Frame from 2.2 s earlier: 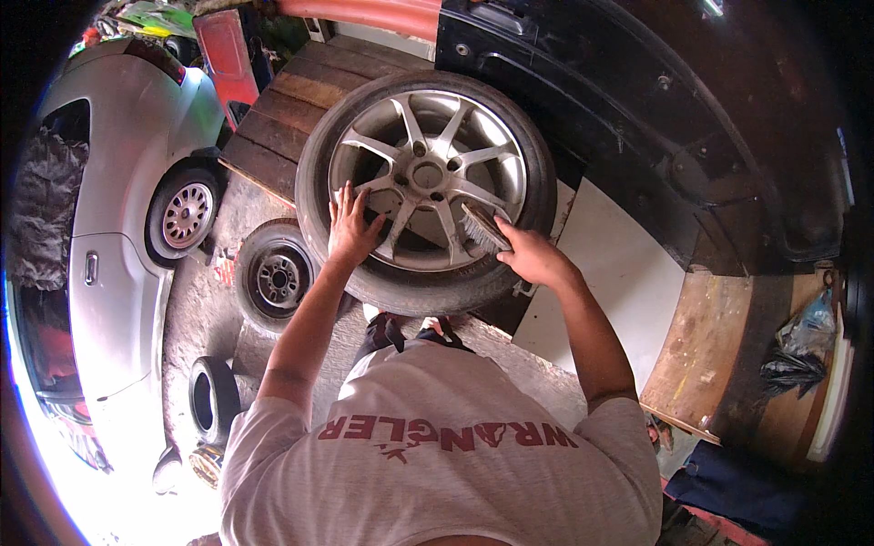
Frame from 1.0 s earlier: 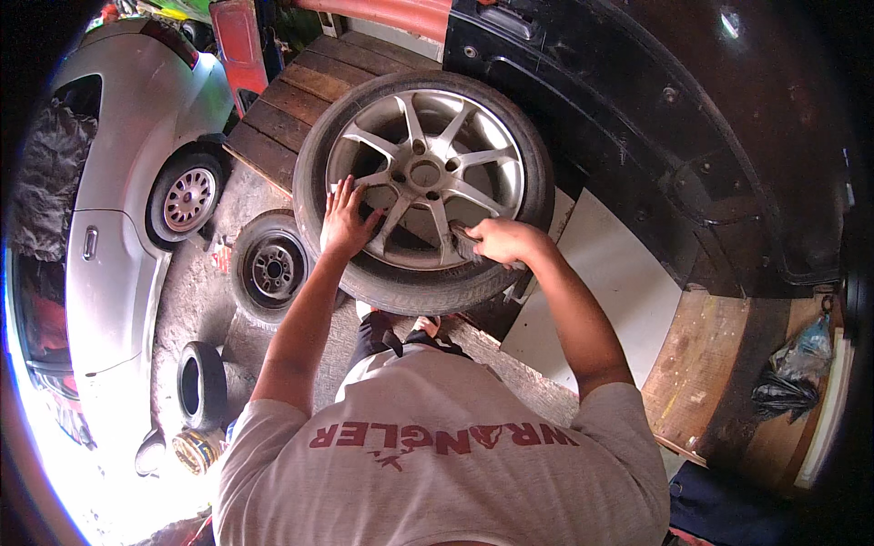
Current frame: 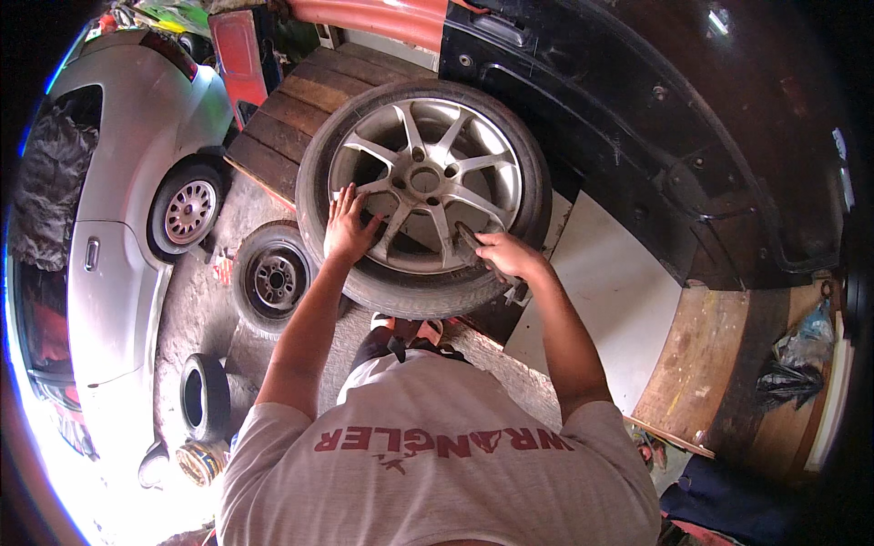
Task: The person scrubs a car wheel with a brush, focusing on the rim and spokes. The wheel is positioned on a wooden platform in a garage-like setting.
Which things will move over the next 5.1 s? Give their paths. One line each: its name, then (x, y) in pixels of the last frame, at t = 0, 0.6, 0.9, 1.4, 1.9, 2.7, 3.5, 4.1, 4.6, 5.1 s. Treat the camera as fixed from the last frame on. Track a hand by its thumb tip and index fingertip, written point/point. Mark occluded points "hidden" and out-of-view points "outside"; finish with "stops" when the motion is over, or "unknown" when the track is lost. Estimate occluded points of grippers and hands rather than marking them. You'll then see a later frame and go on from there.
scrub brush with handle: (481, 251) (485, 238) (495, 260) (485, 236) (486, 221) (480, 218) (484, 223) (486, 216) (498, 232) (483, 249)
left hand: (380, 216)/(362, 190) (386, 217)/(372, 191) (385, 217)/(368, 191) (375, 211)/(357, 186) (391, 223)/(372, 201) (390, 223)/(379, 209) stops
right hand: (477, 250)/(471, 244) (482, 224)/(479, 223) (498, 259)/(491, 246) (481, 229)/(479, 235) (506, 233)/(492, 222) (491, 220)/(484, 224) (493, 226)/(479, 222) (503, 230)/(491, 217) (508, 256)/(506, 228) (500, 267)/(495, 239)

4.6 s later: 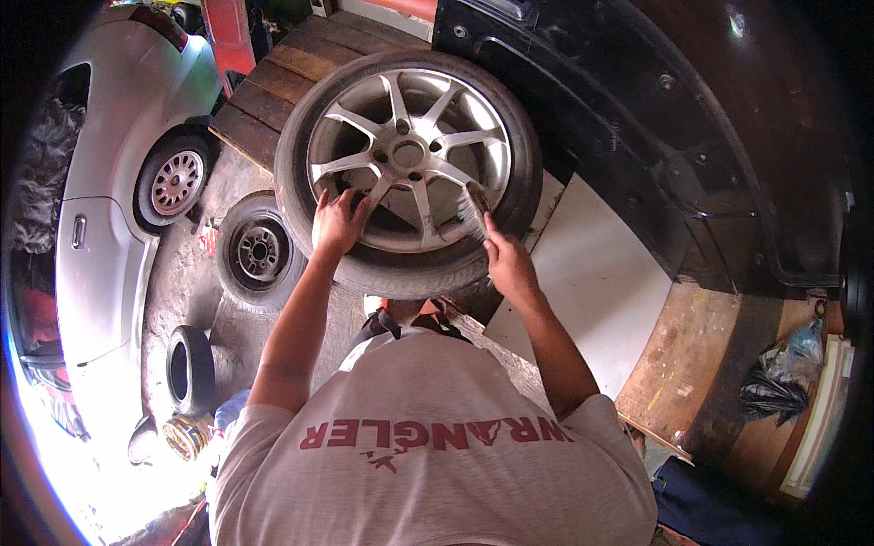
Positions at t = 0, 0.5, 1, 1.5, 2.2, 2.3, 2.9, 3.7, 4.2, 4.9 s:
scrub brush with handle: (478, 217) (460, 234) (475, 227) (453, 211) (453, 225) (453, 226) (445, 214) (462, 223) (478, 221) (475, 222)
right hand: (487, 243)/(487, 213) (478, 255)/(474, 225) (483, 249)/(477, 219) (459, 221)/(450, 202) (458, 229)/(449, 211) (462, 228)/(452, 211) (447, 226)/(448, 208) (473, 236)/(464, 210) (497, 242)/(487, 214) (495, 247)/(484, 220)

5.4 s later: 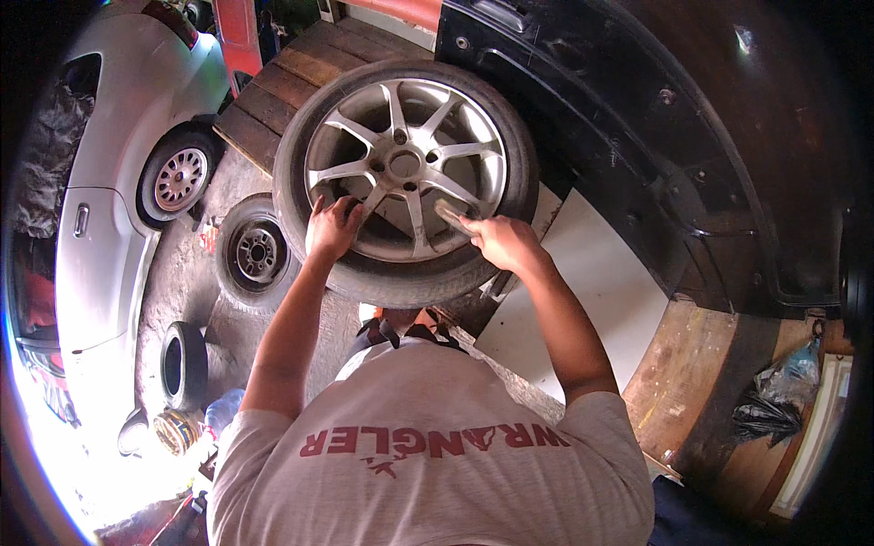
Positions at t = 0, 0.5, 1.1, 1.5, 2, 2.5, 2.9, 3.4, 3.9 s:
scrub brush with handle: (460, 221) (459, 221) (504, 195) (491, 199) (498, 182) (477, 171) (494, 175) (509, 239) (541, 265)
left hand: (360, 206)/(352, 198) (359, 207)/(351, 200) (369, 191)/(355, 171) unknown
right hand: (476, 241)/(465, 218) (479, 245)/(470, 221) (520, 219)/(515, 191) (515, 212)/(499, 198) (507, 182)/(513, 189) (479, 174)/(487, 182) (512, 194)/(501, 178) (510, 268)/(524, 238) (530, 290)/(540, 284)

